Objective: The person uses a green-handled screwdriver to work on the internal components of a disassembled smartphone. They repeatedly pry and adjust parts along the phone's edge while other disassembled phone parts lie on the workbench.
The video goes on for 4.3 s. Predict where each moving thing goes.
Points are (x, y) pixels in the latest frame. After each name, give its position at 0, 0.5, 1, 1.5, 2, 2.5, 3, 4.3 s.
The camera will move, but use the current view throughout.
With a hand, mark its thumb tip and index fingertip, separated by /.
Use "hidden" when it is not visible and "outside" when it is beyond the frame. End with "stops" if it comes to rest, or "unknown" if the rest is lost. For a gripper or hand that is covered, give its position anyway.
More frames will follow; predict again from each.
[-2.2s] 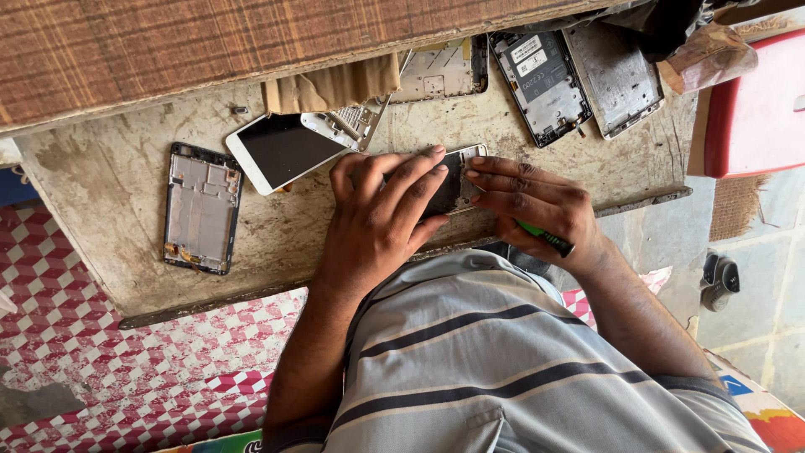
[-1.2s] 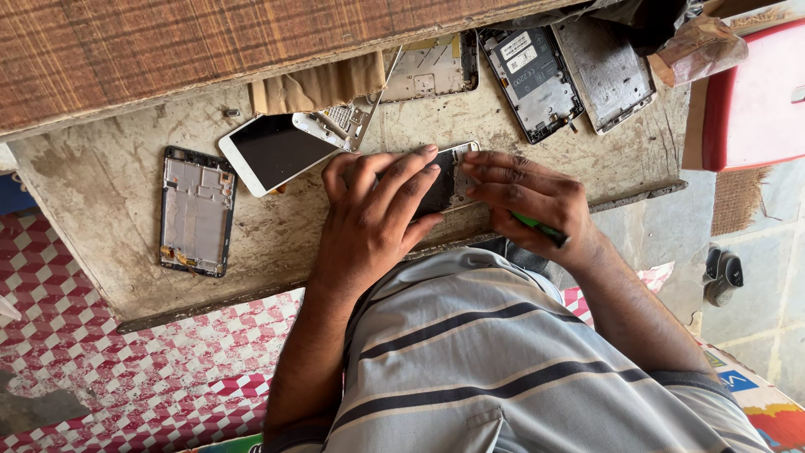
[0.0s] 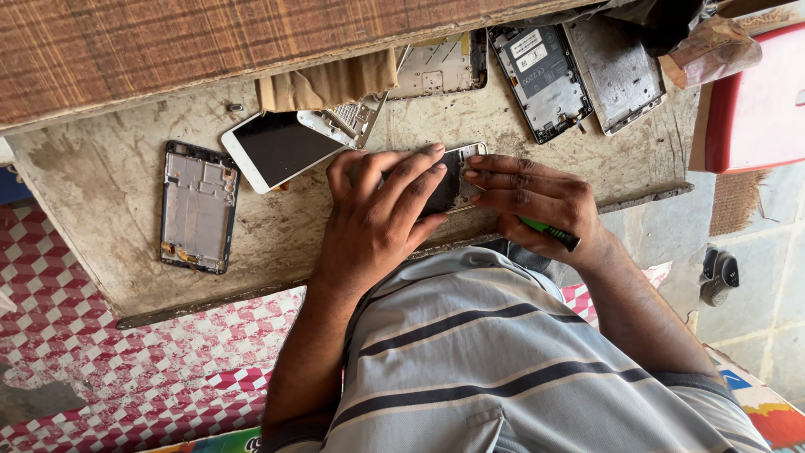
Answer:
green-handled screwdriver: (535, 225) (542, 230) (541, 232) (546, 233) (557, 229) (563, 225) (565, 233) (556, 241)
opened white-rimmed smartphone with dark interior: (435, 184) (441, 184) (444, 185) (447, 187) (451, 191) (513, 192) (550, 215) (555, 220)
left hand: (443, 223)/(439, 167) (448, 223)/(444, 167) (446, 223)/(445, 168) (450, 227)/(448, 170) (450, 226)/(449, 170) (462, 221)/(468, 166) (461, 225)/(465, 173) (443, 220)/(445, 169)
right hand: (497, 207)/(477, 193) (496, 225)/(483, 207) (498, 231)/(484, 208) (501, 223)/(486, 210) (513, 216)/(500, 206) (520, 225)/(519, 196) (527, 246)/(527, 208) (521, 228)/(527, 206)

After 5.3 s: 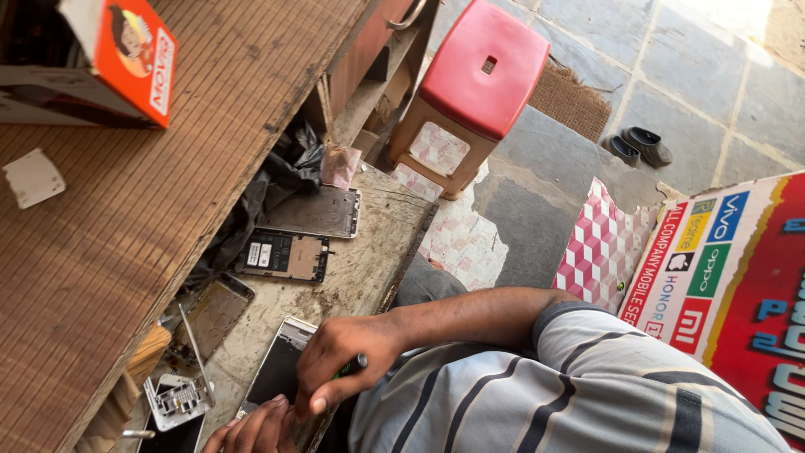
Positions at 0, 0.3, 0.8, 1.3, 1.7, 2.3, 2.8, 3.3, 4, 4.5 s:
green-handled screwdriver: (335, 376) (343, 324) (320, 373) (308, 373) (303, 368) stops
opened white-rimmed smartphone with dark interior: (278, 374) (278, 382) (273, 381) (272, 381) (266, 382) (267, 386) (263, 388) (271, 381) stops
left hand: (284, 422)/(281, 402) (264, 423)/(259, 421) (284, 412)/(275, 403) (247, 439)/(254, 411) (238, 424)/(237, 412) (251, 415)/(244, 415) (253, 419)/(247, 420) (247, 425)/(243, 423) (264, 413)/(253, 405) (257, 421)/(250, 415)
right hand: (321, 407)/(309, 421) (322, 344)/(308, 363) (307, 403)/(293, 407) (302, 402)/(281, 401) (296, 398)/(277, 399) (295, 392)/(279, 390) (294, 387)/(276, 385) (298, 364)/(280, 377) (296, 373)/(283, 383) (298, 384)/(280, 386)

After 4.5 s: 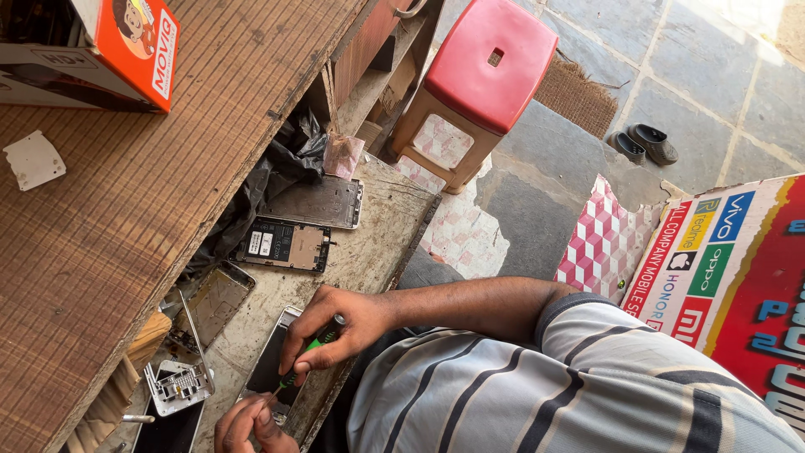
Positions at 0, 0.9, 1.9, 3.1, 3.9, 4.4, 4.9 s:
green-handled screwdriver: (309, 351) (309, 349) (306, 359) (297, 370) (302, 362) (303, 353) (307, 349)
left hand: (263, 406)/(256, 400) (278, 412)/(256, 397) (268, 419)/(270, 418) (273, 414)/(261, 414) (276, 405)/(259, 408) (265, 400)/(253, 404) (272, 396)/(253, 394)
right hand: (306, 369)/(287, 371) (303, 364)/(290, 369) (312, 347)/(291, 371) (302, 366)/(287, 374) (300, 363)/(294, 367) (296, 351)/(291, 360) (299, 353)/(292, 360)

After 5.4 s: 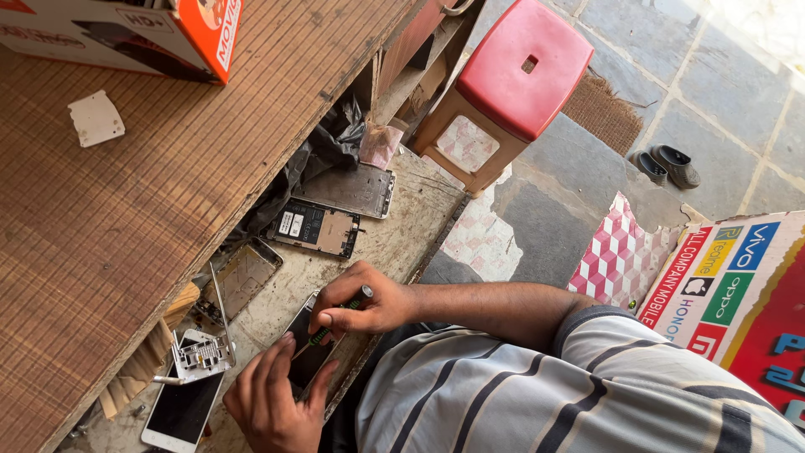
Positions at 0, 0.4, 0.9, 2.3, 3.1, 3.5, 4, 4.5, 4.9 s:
green-handled screwdriver: (335, 318) (332, 317) (330, 319) (322, 297) (317, 336) (321, 366) (343, 358) (322, 347) (308, 354)
opened white-rimmed smartphone with dark interior: (304, 346) (303, 346) (300, 353) (247, 369) (272, 349) stops
left hand: (335, 365)/(287, 343) (332, 361)/(286, 336) (327, 352)/(282, 336) (233, 382)/(211, 383) (320, 359)/(247, 340) (309, 359)/(246, 344) stops
right hand: (325, 321)/(317, 328) (325, 317)/(318, 324) (324, 313)/(318, 321) (325, 297)/(320, 275) (320, 332)/(306, 329) (323, 375)/(311, 385) (359, 370)/(318, 351) (326, 334)/(318, 355) (314, 343)/(290, 369)

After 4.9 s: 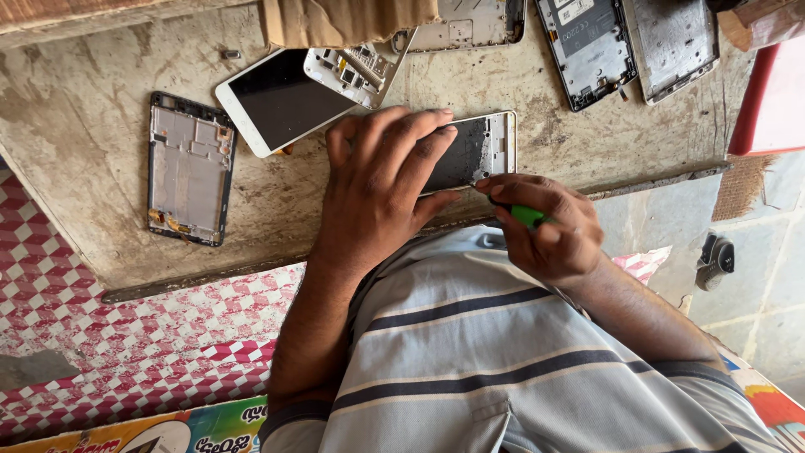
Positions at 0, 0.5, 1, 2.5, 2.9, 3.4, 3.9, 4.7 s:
green-handled screwdriver: (522, 214) (523, 248) (525, 247) (537, 232) (525, 243) (547, 225) (543, 207) (547, 218)
right hand: (499, 200)/(541, 222) (513, 257)/(515, 228) (528, 276)/(501, 209) (541, 240)/(510, 202) (541, 276)/(505, 207) (539, 221)/(518, 199) (523, 201)/(539, 197) (529, 215)/(529, 200)

